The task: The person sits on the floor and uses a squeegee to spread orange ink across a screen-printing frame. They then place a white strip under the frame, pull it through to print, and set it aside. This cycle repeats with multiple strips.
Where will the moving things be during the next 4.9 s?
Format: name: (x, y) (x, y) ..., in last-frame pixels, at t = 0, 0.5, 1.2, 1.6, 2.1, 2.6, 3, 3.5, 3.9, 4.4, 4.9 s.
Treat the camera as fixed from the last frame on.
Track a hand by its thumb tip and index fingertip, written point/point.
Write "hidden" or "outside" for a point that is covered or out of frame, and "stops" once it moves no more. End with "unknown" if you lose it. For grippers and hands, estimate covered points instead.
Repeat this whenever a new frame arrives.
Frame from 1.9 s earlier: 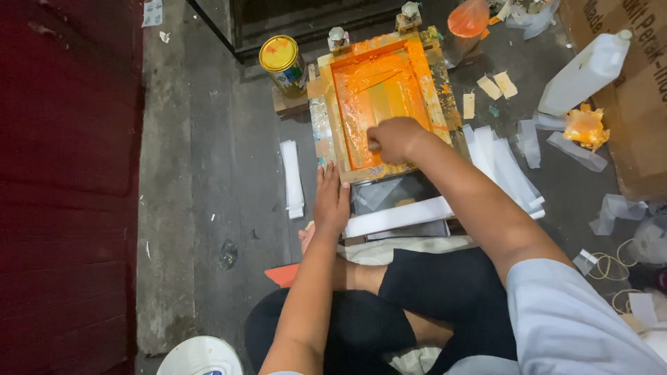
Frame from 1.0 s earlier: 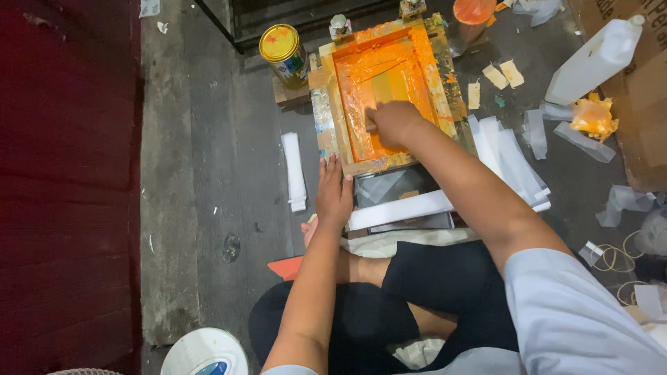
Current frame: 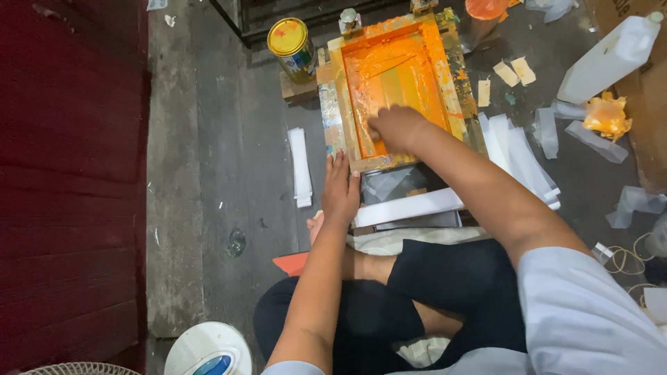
wooden squeegee: (377, 131) (365, 86) (387, 152) (384, 101) (394, 146) (378, 101) (391, 149) (370, 95) (380, 143) (378, 101) (392, 155)
right hand: (390, 143)/(375, 129) (383, 102)/(368, 86) (399, 154)/(387, 150) (396, 115)/(384, 95) (407, 155)/(397, 147) (391, 109)/(380, 100) (402, 154)/(391, 147) (380, 109)/(371, 96) (382, 155)/(376, 142) (385, 118)/(377, 97) (401, 164)/(391, 151)

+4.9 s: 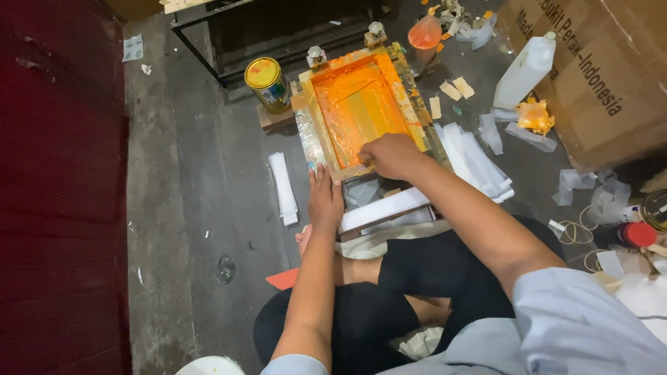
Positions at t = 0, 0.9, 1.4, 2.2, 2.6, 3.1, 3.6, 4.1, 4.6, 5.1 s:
wooden squeegee: (368, 158) (420, 129) (426, 123) (426, 110) (431, 94) (430, 99) (430, 112) (425, 126) stops
wooden screen-printing frame with orange ink: (361, 112) (361, 112) (362, 111) (363, 102) (364, 92) (366, 93) (365, 104) (363, 112) stops
translucent white strip: hidden hidden hidden (380, 164) (377, 162) (373, 159) (391, 181) (397, 191) (381, 173) (395, 177)
left hand: (337, 181)/(326, 167) (339, 179)/(329, 165) (340, 177)/(329, 166) (344, 183)/(331, 176) (378, 180)/(379, 154) (365, 185)/(370, 174) (371, 203)/(370, 190) (364, 221)/(360, 211) (364, 215)/(353, 202) (375, 203)/(371, 203)
right hand: (376, 165)/(366, 155) (414, 158)/(397, 139) (416, 156)/(404, 134) (412, 144)/(405, 134) (409, 123)/(405, 114) (412, 131)/(406, 122) (413, 144)/(404, 128) (411, 157)/(398, 137) (391, 162)/(377, 168) (375, 194)/(378, 189)

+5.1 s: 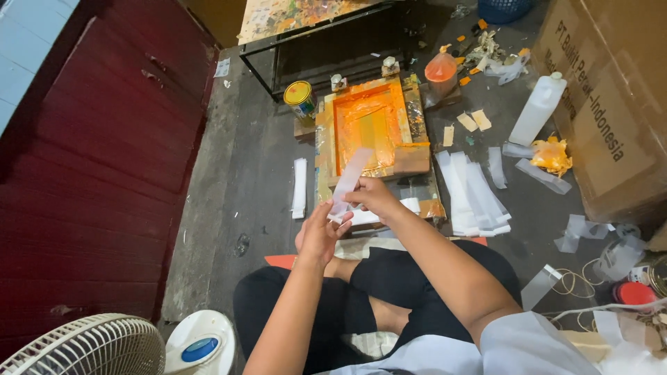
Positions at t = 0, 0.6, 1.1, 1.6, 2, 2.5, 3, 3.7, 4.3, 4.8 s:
translucent white strip: (350, 182) (372, 179) (371, 178) (381, 186) (370, 172) (363, 164) (366, 186) (309, 203) (283, 177) (290, 180)
left hand: (332, 201)/(332, 202) (352, 208)/(349, 212) (346, 202)/(347, 208) (357, 217)/(358, 207) (350, 208)/(345, 200) (343, 205)/(338, 199) (346, 217)/(343, 209) (299, 234)/(300, 224) (283, 206)/(286, 201) (286, 203)/(290, 197)
right hand: (342, 197)/(348, 194) (383, 159)/(385, 157) (395, 149)/(395, 146) (409, 135)/(403, 129) (375, 157)/(373, 160) (346, 196)/(344, 190) (388, 152)/(387, 153) (319, 180)/(319, 177) (287, 151)/(283, 147) (299, 156)/(292, 153)

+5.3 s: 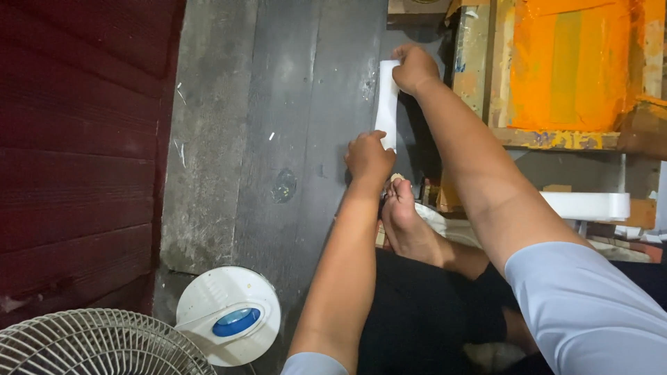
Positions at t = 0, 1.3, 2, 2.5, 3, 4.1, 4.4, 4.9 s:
translucent white strip: (388, 105) (392, 101) (413, 128) stops
left hand: (386, 149)/(384, 134) (403, 163)/(394, 138) (463, 180)/(448, 156) (522, 248)/(526, 216) (508, 231)/(513, 204) (505, 226)/(505, 202) (509, 228)/(510, 204) (514, 232)/(515, 208)
right hand: (402, 71)/(392, 59) (368, 106)/(377, 75) (633, 223)/(630, 192) (620, 236)/(616, 209) (609, 245)/(600, 214) (615, 238)/(604, 213) (612, 236)/(600, 209) (617, 236)/(606, 210)

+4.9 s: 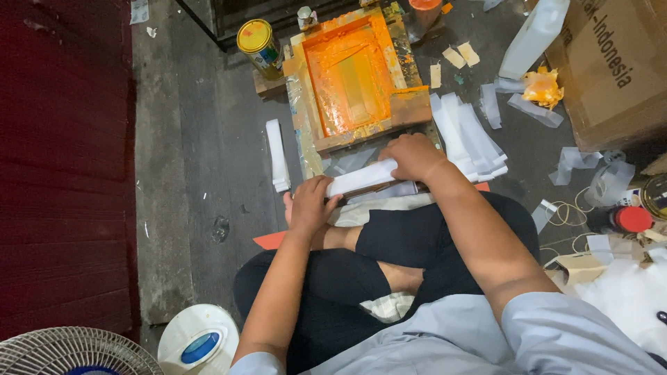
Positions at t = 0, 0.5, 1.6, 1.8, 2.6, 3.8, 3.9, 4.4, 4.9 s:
translucent white strip: (361, 178) (359, 172) (359, 157) (362, 155) (363, 168) (355, 143) (356, 149) (360, 165) (342, 180)
left hand: (340, 195)/(332, 179) (337, 192)/(327, 176) (365, 203)/(363, 204) (358, 203)/(355, 202) (350, 197)/(350, 193) (343, 193)/(337, 172) (344, 195)/(337, 174) (344, 208)/(340, 184) (334, 212)/(332, 184)
right hand: (393, 174)/(382, 161) (393, 172)/(378, 156) (364, 164)/(365, 157) (367, 148)/(369, 143) (379, 124)/(377, 118) (352, 183)/(345, 168) (354, 178)/(347, 165) (372, 139)/(370, 133) (381, 134)/(376, 112)

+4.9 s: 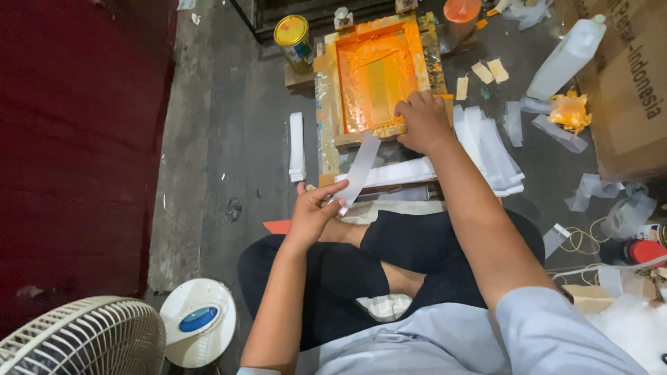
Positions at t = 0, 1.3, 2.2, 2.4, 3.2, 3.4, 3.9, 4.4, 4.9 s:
wooden squeegee: (440, 107) (434, 38) (435, 37) (435, 39) (436, 45) (436, 46) (435, 52) (436, 76) (436, 108)
wooden screen-printing frame with orange ink: (378, 79) (367, 41) (370, 37) (370, 37) (374, 41) (374, 43) (377, 46) (377, 60) (376, 77)
translucent white strip: (357, 173) (371, 108) (377, 102) (379, 100) (381, 105) (379, 108) (379, 115) (379, 115) hidden
left hand: (346, 203)/(347, 176) (375, 142)/(369, 126) (399, 150)/(388, 134) (399, 147)/(388, 133) (396, 150)/(389, 137) (395, 152)/(387, 140) (365, 143)/(361, 128) (327, 143)/(322, 128) (334, 143)/(326, 129)
right hand: (400, 137)/(399, 115) (395, 68)/(395, 66) (395, 69)/(394, 65) (392, 76)/(395, 68) (394, 81)/(397, 71) (393, 83)/(398, 72) (393, 89)/(399, 75) (397, 113)/(400, 99) (399, 137)/(392, 129)

